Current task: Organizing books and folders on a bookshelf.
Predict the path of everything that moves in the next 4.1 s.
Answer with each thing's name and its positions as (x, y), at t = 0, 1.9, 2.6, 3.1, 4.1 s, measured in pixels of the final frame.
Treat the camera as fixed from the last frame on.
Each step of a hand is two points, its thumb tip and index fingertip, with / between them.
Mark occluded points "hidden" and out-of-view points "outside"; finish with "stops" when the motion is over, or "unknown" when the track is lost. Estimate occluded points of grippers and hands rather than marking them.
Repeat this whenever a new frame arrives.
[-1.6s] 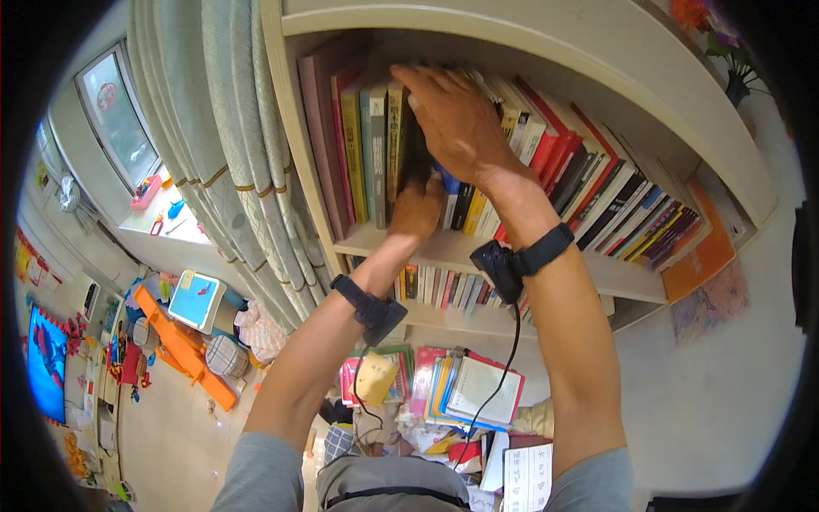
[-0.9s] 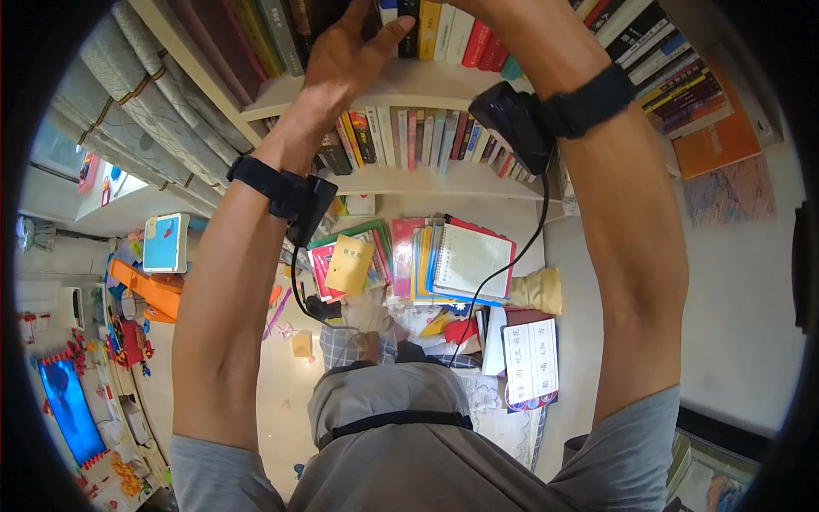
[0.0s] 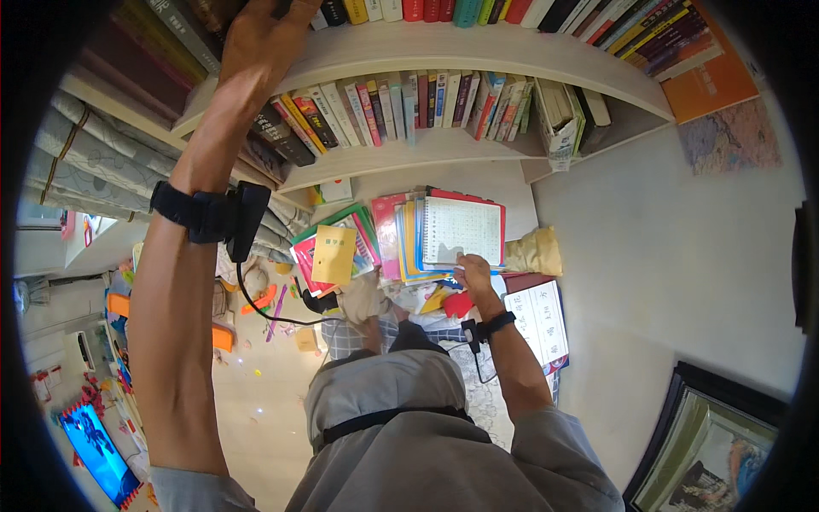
white spiral notebook: (462, 232) (549, 226) (515, 227) stops
red diary with strap: (473, 197) (473, 197) (457, 195) (458, 201) (455, 212)
right hand: (457, 251)/(460, 253) (529, 263)/(532, 265) (426, 260)/(437, 241) (439, 231)/(435, 232) (477, 254)/(469, 251)

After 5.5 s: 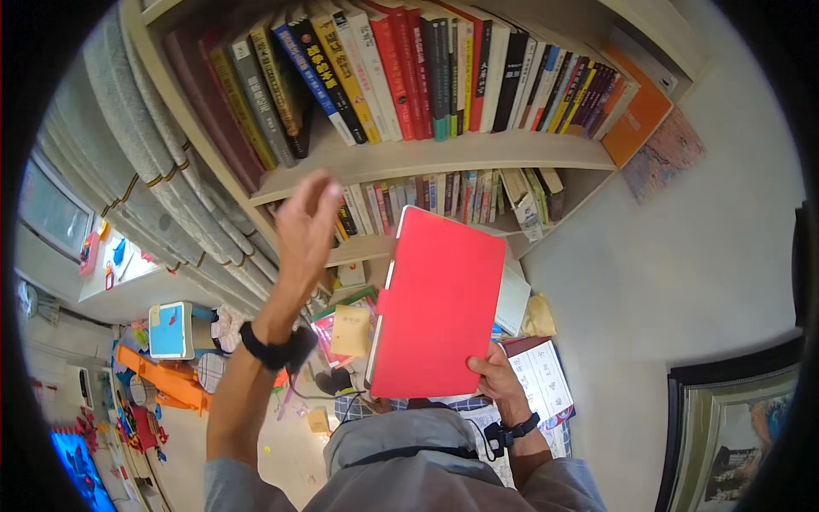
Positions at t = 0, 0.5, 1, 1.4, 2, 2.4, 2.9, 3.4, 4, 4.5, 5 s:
red diary with strap: (438, 305) (427, 306) (425, 316) (433, 312) (401, 318) (381, 320) (409, 304) (404, 312) (391, 320) (388, 311) (383, 323)
left hand: (334, 177)/(329, 167) (363, 313)/(388, 299) (364, 332)/(369, 318) (384, 373)/(410, 335) (376, 349)/(375, 328) (375, 344)/(379, 329) (344, 348)/(345, 327) (328, 359)/(330, 336) (302, 361)/(308, 339) (260, 332)/(291, 318) (292, 348)/(323, 336)
right hand: (471, 358)/(459, 330) (462, 358)/(448, 330) (463, 364)/(446, 339) (460, 360)/(443, 332) (430, 366)/(420, 333) (380, 406)/(395, 340) (509, 335)/(506, 311) (500, 346)/(504, 314) (487, 354)/(491, 313) (485, 356)/(495, 304) (457, 369)/(455, 317)

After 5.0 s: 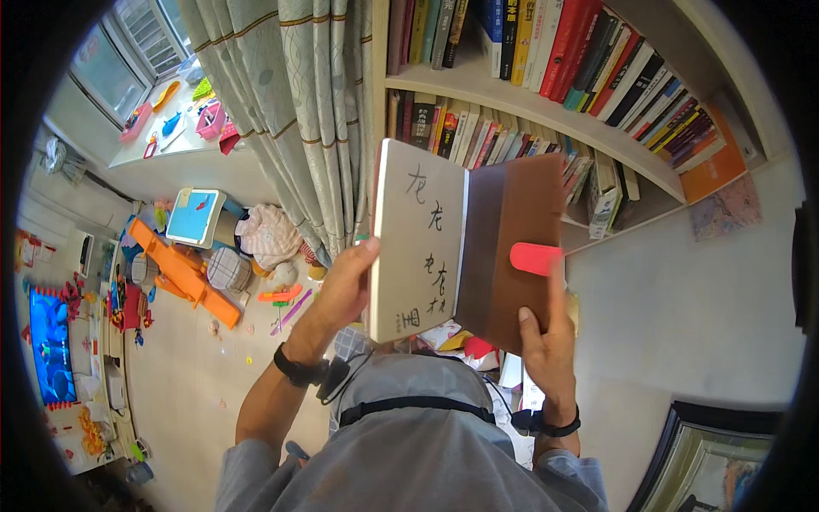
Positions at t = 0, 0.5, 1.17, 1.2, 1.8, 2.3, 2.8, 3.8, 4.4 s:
red diary with strap: (463, 247) (449, 278) (447, 272) (444, 272) (421, 267) (439, 265) (421, 264) (429, 267) (410, 272)
left hand: (370, 236)/(402, 238) (471, 306)/(452, 276) (399, 238)/(424, 247) (396, 236)/(426, 248) (394, 265)/(419, 253) unknown
right hand: (532, 308)/(554, 254) (471, 319)/(467, 295) (462, 324)/(469, 290) (458, 325)/(467, 288) (491, 300)/(488, 286) (543, 285)/(530, 280) (501, 298)/(492, 289) (534, 280)/(528, 289) (492, 300)/(491, 300)

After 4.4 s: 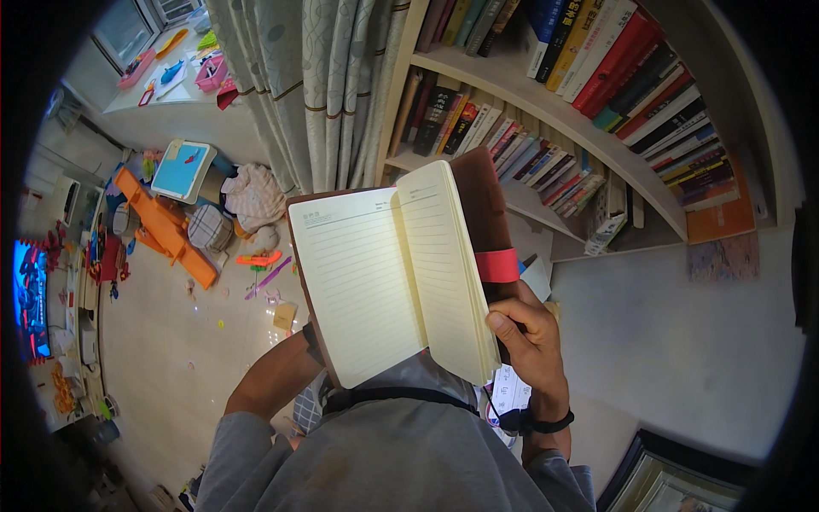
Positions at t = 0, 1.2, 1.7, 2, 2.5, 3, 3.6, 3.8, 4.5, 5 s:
red diary with strap: (404, 271) (414, 270) (405, 275) (408, 273) (436, 280) (442, 270) (449, 269) (449, 269) (446, 266) (444, 256)
right hand: (488, 315)/(486, 313) (537, 286)/(529, 297) (500, 300)/(489, 293) (485, 300)/(487, 278) (510, 266)/(494, 266) (500, 272)/(502, 258) (502, 275)/(507, 258) (504, 273)/(509, 255) (500, 276)/(512, 254) (476, 281)/(522, 254)

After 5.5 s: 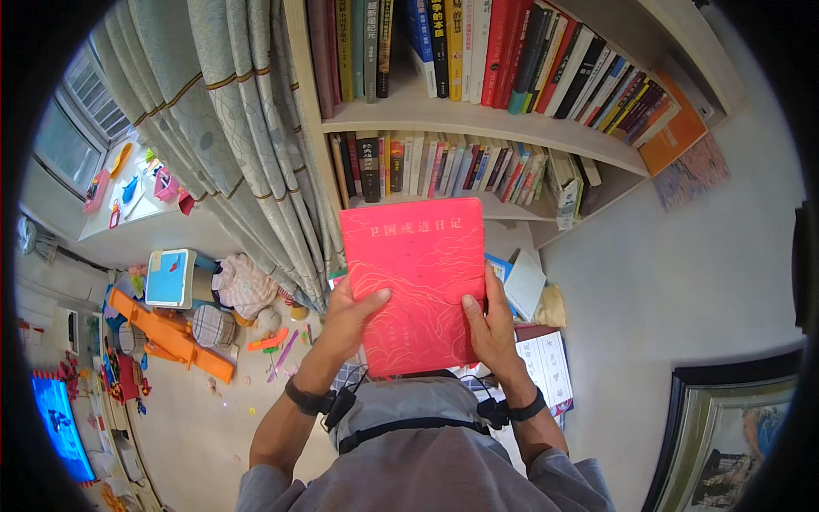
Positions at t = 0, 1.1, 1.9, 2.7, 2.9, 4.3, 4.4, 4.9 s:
red diary with strap: (416, 285) (448, 311) (595, 335) (644, 351) (640, 354) (475, 327) (495, 313) (546, 269)
left hand: (388, 288)/(383, 262) (367, 284)/(374, 273) (380, 327)/(386, 318) (388, 330)/(394, 327) (389, 329)/(392, 324) (375, 357)/(379, 361) (377, 348)/(382, 346) (427, 304)/(427, 291)
right hand: (461, 297)/(487, 259) (432, 345)/(432, 318) (437, 358)/(435, 333) (446, 375)/(439, 354) (446, 379)/(437, 360) (428, 372)/(420, 371) (431, 364)/(424, 360) (484, 367)/(487, 359)

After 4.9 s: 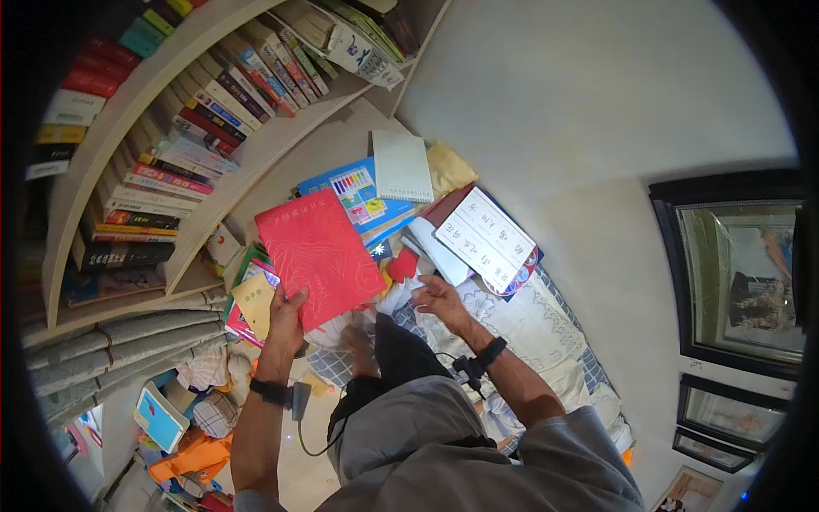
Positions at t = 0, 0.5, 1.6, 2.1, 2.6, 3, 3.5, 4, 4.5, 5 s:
red diary with strap: (319, 257) (343, 196) (361, 190) stops
white writing board with Chinese characters: (485, 239) (485, 239) (494, 234) (476, 247) (396, 255) (373, 255) (357, 257) (345, 266) (313, 243) (328, 233)
navy board with red picture disc: (522, 274) (522, 274) (529, 274) (524, 263) (456, 215) (408, 194) (405, 200) (414, 210) (403, 221) (397, 222)
left hand: (304, 286)/(297, 268) (319, 255)/(313, 247) (318, 296)/(317, 294) (358, 298)/(359, 297) (347, 277)/(346, 267) (325, 287)/(324, 275) (306, 290)/(304, 280) (296, 293)/(295, 281) (281, 278)/(286, 267) (292, 259)/(293, 252)
right hand: (414, 293)/(413, 278) (463, 275)/(462, 274) (499, 250)/(485, 251) (488, 279)/(481, 276) (423, 287)/(416, 279) (437, 232)/(410, 232) (429, 230)/(403, 233) (453, 223)/(424, 219) (441, 218)/(429, 217) (410, 211)/(407, 209)

